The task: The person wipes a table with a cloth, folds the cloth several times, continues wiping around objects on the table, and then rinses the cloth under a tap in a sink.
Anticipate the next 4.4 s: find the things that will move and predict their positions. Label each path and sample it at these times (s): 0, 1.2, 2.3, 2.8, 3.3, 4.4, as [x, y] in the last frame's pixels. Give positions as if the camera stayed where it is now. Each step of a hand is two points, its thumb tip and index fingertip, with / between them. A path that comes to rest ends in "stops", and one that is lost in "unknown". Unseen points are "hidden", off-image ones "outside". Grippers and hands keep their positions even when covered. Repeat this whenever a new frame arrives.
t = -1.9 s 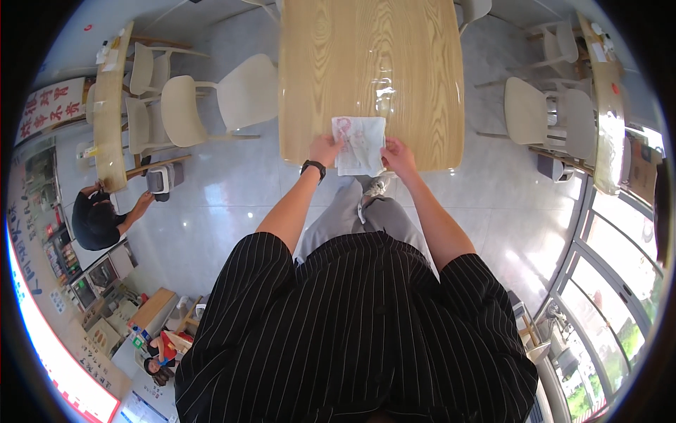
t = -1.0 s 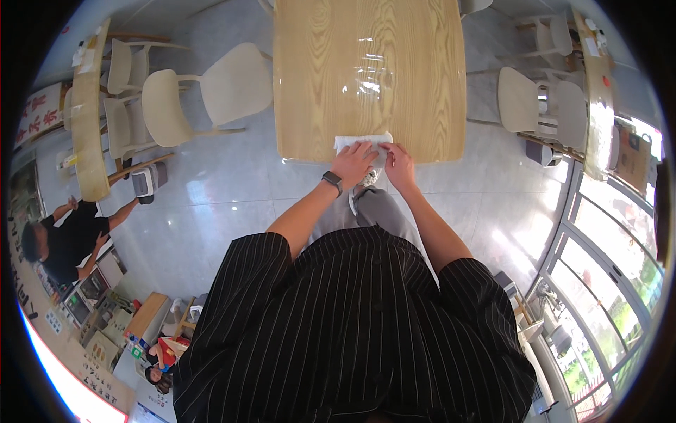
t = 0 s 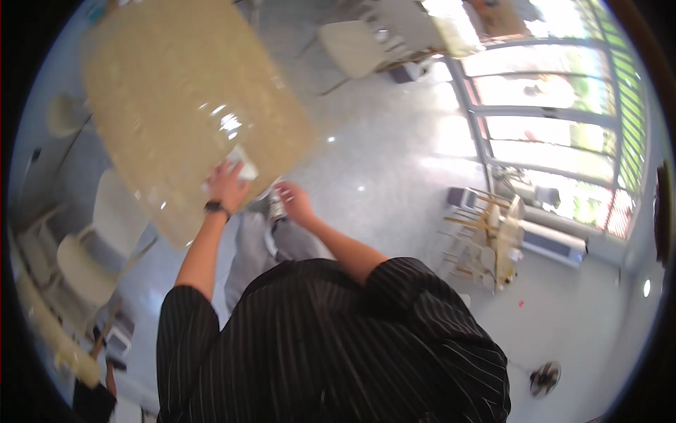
white cleaning cloth: [241, 165] [219, 218] [222, 342] [209, 396] [173, 413] [215, 336]
left hand: [246, 180]/[241, 164] [227, 218]/[215, 219] [220, 353]/[211, 340] [215, 395]/[209, 395] [178, 414]/[172, 413] [208, 345]/[204, 338]
right hand: [284, 194]/[279, 187] [278, 177]/[272, 174] [223, 337]/[206, 336] [208, 395]/[199, 393] [170, 409]/[163, 405] [237, 342]/[234, 333]

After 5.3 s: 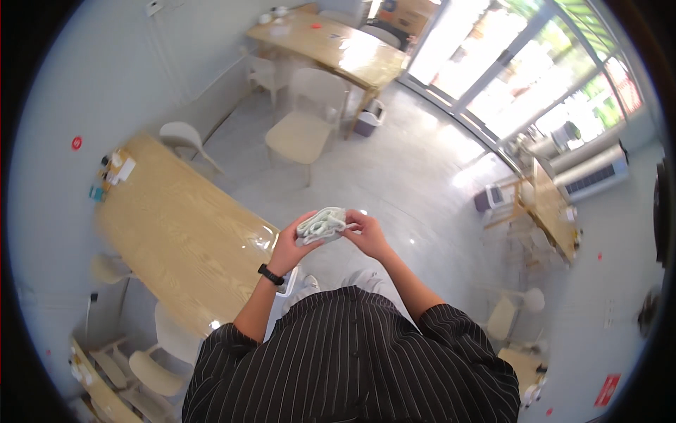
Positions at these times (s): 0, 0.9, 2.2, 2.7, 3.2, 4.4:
white cleaning cloth: [321, 225] [251, 192] [204, 222] [192, 213] stops
white paper napkin: hidden hidden [122, 161] [113, 157] [132, 182] [289, 184]
left hand: [320, 241]/[315, 215] [254, 189]/[242, 190] [186, 221]/[183, 224] [169, 209]/[166, 212] [155, 189]/[136, 215] [286, 189]/[284, 190]
right hand: [341, 231]/[339, 220] [253, 173]/[246, 170] [129, 159]/[125, 160] [111, 151]/[112, 152] [135, 175]/[131, 184] [286, 181]/[284, 185]

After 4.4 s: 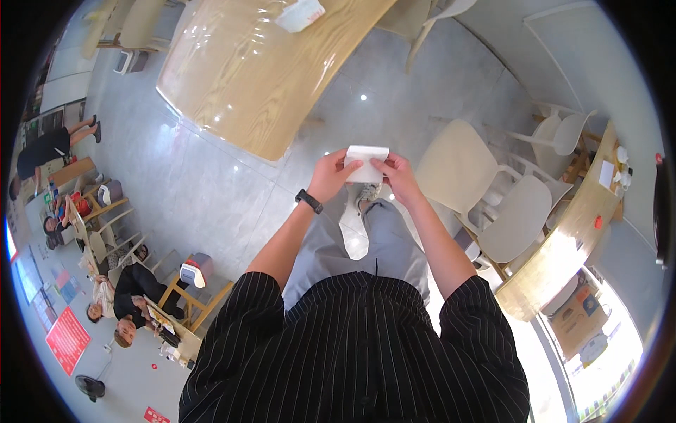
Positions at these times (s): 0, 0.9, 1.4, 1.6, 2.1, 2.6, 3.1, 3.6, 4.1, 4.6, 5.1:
white paper napkin: [365, 164] [352, 105] [352, 95] [350, 90] [352, 95] [366, 91] [365, 136] [294, 189] [237, 191] [254, 141] hidden
left hand: [355, 160]/[358, 155] [345, 103]/[347, 102] [345, 93]/[347, 92] [347, 90]/[347, 89] [353, 92]/[349, 91] [365, 87]/[365, 86] [360, 133]/[359, 130] [282, 187]/[287, 182] [232, 194]/[237, 188] [251, 142]/[252, 141] [239, 153]/[242, 149]
right hand: [371, 160]/[368, 153] [363, 106]/[355, 103] [372, 95]/[365, 92] [374, 101]/[367, 97] [375, 103]/[368, 99] [370, 87]/[371, 79] [368, 136]/[367, 132] [304, 185]/[297, 181] [240, 192]/[240, 187] [254, 184]/[254, 177] [247, 125]/[248, 118]

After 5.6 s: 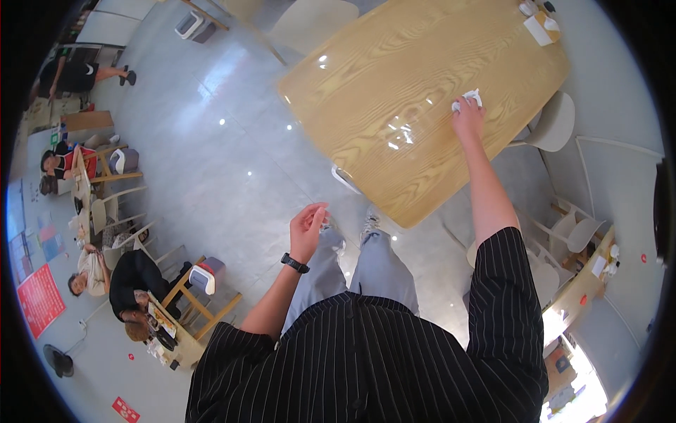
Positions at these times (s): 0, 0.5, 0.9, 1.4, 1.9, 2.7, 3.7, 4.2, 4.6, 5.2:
white cleaning cloth: [469, 100] [340, 136] [213, 127] [119, 88] [90, 72] [87, 48] [88, 25] [78, 40] [69, 65] [60, 92]
left hand: [323, 209]/[328, 204] [257, 195]/[265, 187] [156, 183]/[162, 174] [109, 133]/[113, 126] [86, 109]/[88, 105] [81, 67]/[83, 65] [82, 38]/[84, 37] [75, 51]/[76, 50] [67, 73]/[68, 73] [61, 98]/[62, 98]
right hand: [455, 113]/[457, 101] [345, 151]/[340, 143] [225, 127]/[222, 122] [129, 86]/[127, 81] [98, 68]/[96, 66] [92, 46]/[92, 44] [91, 22]/[91, 21] [81, 37]/[80, 37] [72, 61]/[71, 62] [63, 89]/[62, 89]

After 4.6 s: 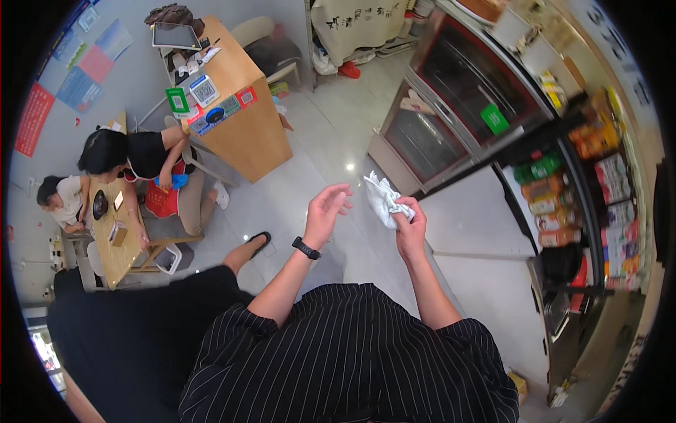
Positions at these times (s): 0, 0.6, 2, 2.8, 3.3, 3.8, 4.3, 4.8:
white cleaning cloth: [384, 200] [346, 70] [437, 7] [514, 38] [540, 62] [569, 98] [590, 128] [599, 129]
left hand: [343, 194]/[349, 187] [316, 74]/[321, 73] [419, 4]/[421, 8] [503, 25]/[505, 29] [534, 51]/[536, 55] [566, 87]/[566, 91] [586, 115]/[586, 118] [593, 118]/[592, 121]
right hand: [393, 212]/[395, 202] [353, 76]/[355, 69] [436, 9]/[439, 9] [512, 38]/[516, 39] [537, 62]/[541, 63] [567, 98]/[570, 99] [589, 128]/[591, 130] [599, 131]/[600, 131]

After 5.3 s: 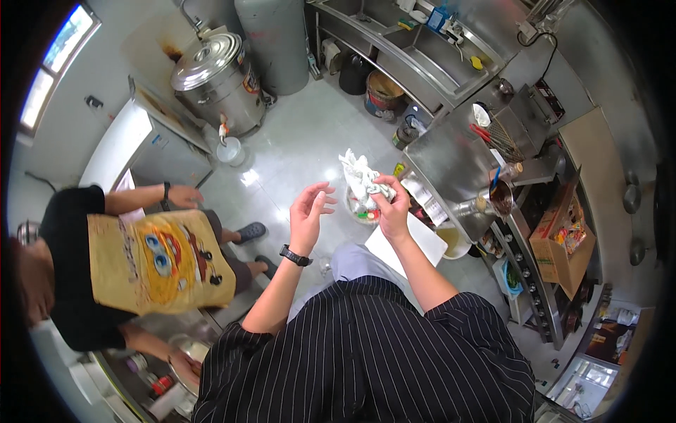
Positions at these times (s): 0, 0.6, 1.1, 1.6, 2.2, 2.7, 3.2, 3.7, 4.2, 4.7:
white cleaning cloth: [362, 179] [341, 53] [378, 25] [410, 36] [429, 48] [434, 54] [435, 52] [430, 56] [432, 55] [432, 61]
chrome tap lever with black cap: [455, 27] [455, 27] [455, 27] [455, 27] [456, 35] [460, 38] stops
left hand: [324, 193]/[329, 184] [324, 54]/[327, 51] [378, 23]/[383, 28] [413, 36]/[415, 39] [430, 40]/[431, 49] [433, 45]/[437, 54] [434, 45]/[440, 53] [431, 46]/[435, 52] [432, 52]/[430, 58] [432, 44]/[434, 49]
right hand: [372, 192]/[375, 182] [345, 61]/[348, 57] [373, 32]/[382, 24] [444, 39]/[449, 38] [452, 39]/[462, 39] [459, 43]/[464, 36] [462, 44]/[463, 35] [440, 57]/[437, 60] [442, 50]/[442, 50] [441, 69]/[440, 72]

